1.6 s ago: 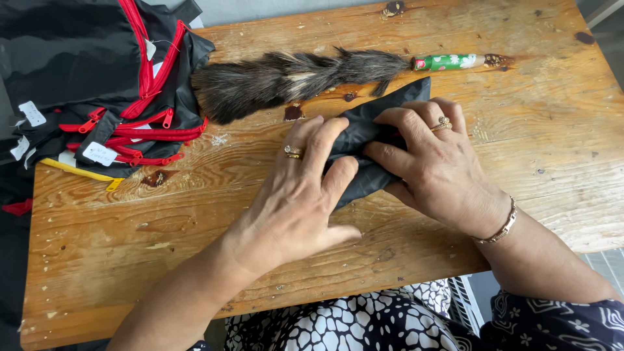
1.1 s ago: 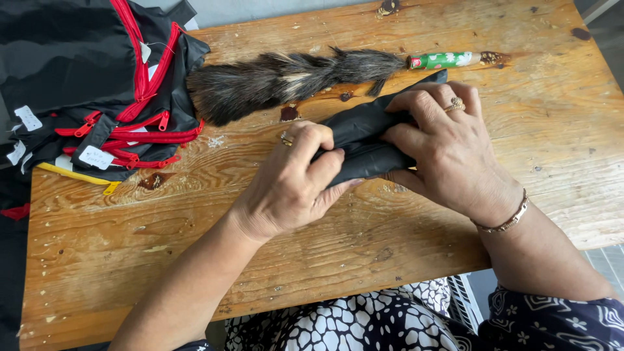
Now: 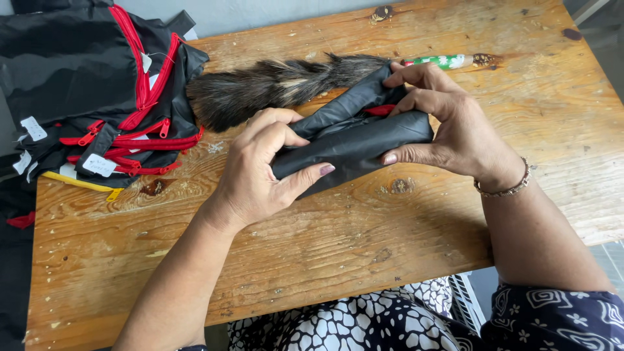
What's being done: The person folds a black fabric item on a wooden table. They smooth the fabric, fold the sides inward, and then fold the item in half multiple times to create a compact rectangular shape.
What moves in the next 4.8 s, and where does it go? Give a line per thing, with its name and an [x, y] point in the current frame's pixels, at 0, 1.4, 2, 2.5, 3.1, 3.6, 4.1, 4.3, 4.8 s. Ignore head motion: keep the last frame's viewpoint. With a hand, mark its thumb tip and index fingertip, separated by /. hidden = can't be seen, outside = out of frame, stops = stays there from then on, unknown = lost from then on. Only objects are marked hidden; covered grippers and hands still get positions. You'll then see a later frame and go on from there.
folded black fabric bag: [351, 135] [357, 146] [364, 161] [356, 160] [376, 118] [376, 134] [337, 107] [351, 120] [344, 107]
left hand: [329, 168]/[302, 147] [352, 217]/[284, 91] [340, 204]/[317, 169] [342, 193]/[302, 176] [340, 179]/[317, 142] [356, 191]/[333, 135] [331, 161]/[301, 120] [333, 153]/[319, 120] [340, 165]/[298, 124]
right hand: [390, 162]/[395, 122] [382, 186]/[383, 142] [374, 203]/[363, 169] [367, 201]/[382, 158] [408, 164]/[439, 51] [422, 191]/[446, 44] [363, 165]/[368, 108] [359, 160]/[362, 115] [358, 153]/[360, 120]

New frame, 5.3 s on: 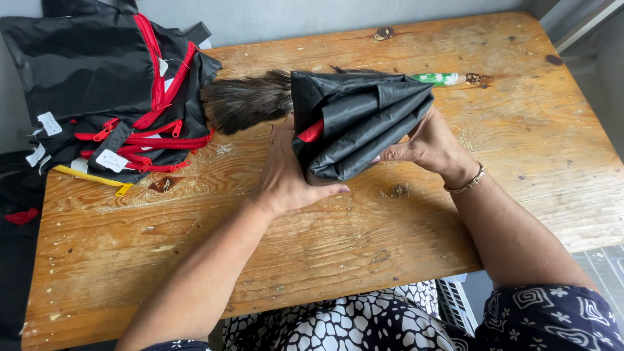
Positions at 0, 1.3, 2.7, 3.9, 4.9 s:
folded black fabric bag: [355, 121] [357, 142] [360, 144] [389, 166] [388, 179]
left hand: [352, 190]/[307, 114] [355, 202]/[319, 123] [333, 176]/[312, 134] [356, 215]/[339, 157] [374, 223]/[363, 185]
right hand: [371, 162]/[372, 126] [413, 185]/[433, 63] [381, 170]/[429, 94] [412, 159]/[417, 149] [422, 186]/[409, 187]

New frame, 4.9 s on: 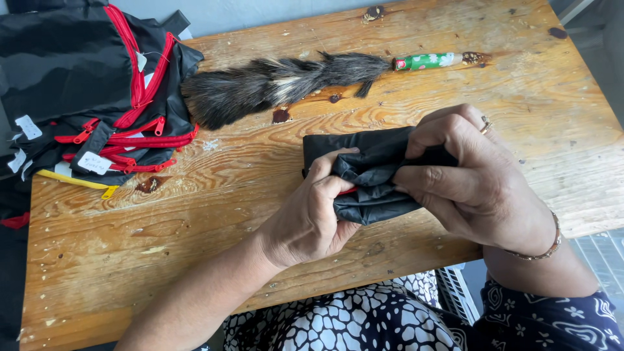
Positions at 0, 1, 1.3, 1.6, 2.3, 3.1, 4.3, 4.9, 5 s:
folded black fabric bag: [375, 174] [365, 160] [358, 157] [342, 154] [328, 148] [333, 149] [343, 156] [328, 177] [326, 174]
left hand: [364, 220]/[350, 180] [345, 197]/[357, 180] [333, 176]/[323, 151] [290, 152]/[273, 122] [287, 149]/[256, 115] [289, 161]/[262, 145] [298, 163]/[272, 143] [289, 127]/[274, 132] [289, 123]/[274, 129]
right hand: [410, 182]/[397, 182] [368, 198]/[378, 149] [351, 180]/[403, 140] [378, 154]/[422, 53] [358, 151]/[402, 63] [366, 151]/[403, 122] [381, 144]/[406, 83] [318, 194]/[307, 143] [318, 188]/[306, 138]

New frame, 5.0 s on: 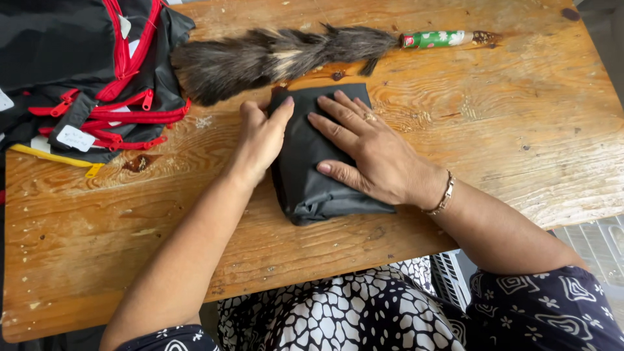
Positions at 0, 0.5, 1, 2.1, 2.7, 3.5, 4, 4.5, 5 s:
folded black fabric bag: [328, 154] [312, 150] [313, 145] [312, 141] [304, 148] [304, 147] [302, 147] [305, 144] [307, 145]
left hand: [288, 98]/[271, 105] [271, 139]/[255, 132] [312, 209]/[289, 178] [290, 189]/[262, 174] [279, 204]/[274, 173] [301, 212]/[303, 168] [286, 209]/[299, 166] [281, 191]/[299, 173] [283, 206]/[298, 169]
right hand: [321, 168]/[309, 115] [324, 225]/[311, 133] [325, 204]/[306, 133] [327, 198]/[308, 128] [312, 191]/[279, 175] [309, 214]/[291, 166] [339, 212]/[314, 153] [337, 185]/[319, 163] [318, 211]/[311, 145]

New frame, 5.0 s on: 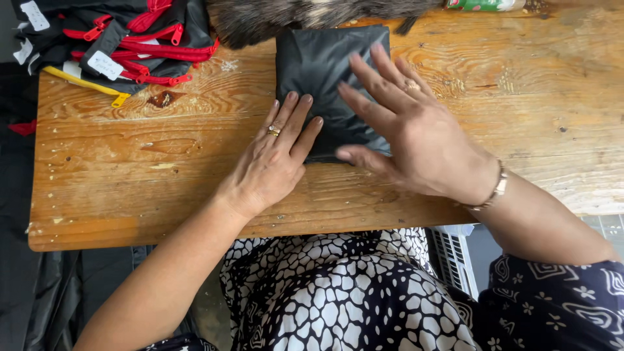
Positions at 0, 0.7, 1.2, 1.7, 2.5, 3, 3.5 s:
folded black fabric bag: [333, 94] [334, 87] [324, 88] [305, 86] [318, 97] [315, 99] [324, 98]
left hand: [300, 160]/[321, 121] [306, 165]/[320, 111] [314, 104]/[249, 77] [285, 86]/[257, 50] [261, 90]/[219, 61] [260, 98]/[229, 79] [275, 94]/[276, 63]
right hand: [338, 156]/[340, 87] [357, 66]/[396, 22] [350, 116]/[376, 18] [344, 119]/[364, 15] [301, 183]/[303, 105] [357, 88]/[387, 81] [312, 150]/[320, 76]

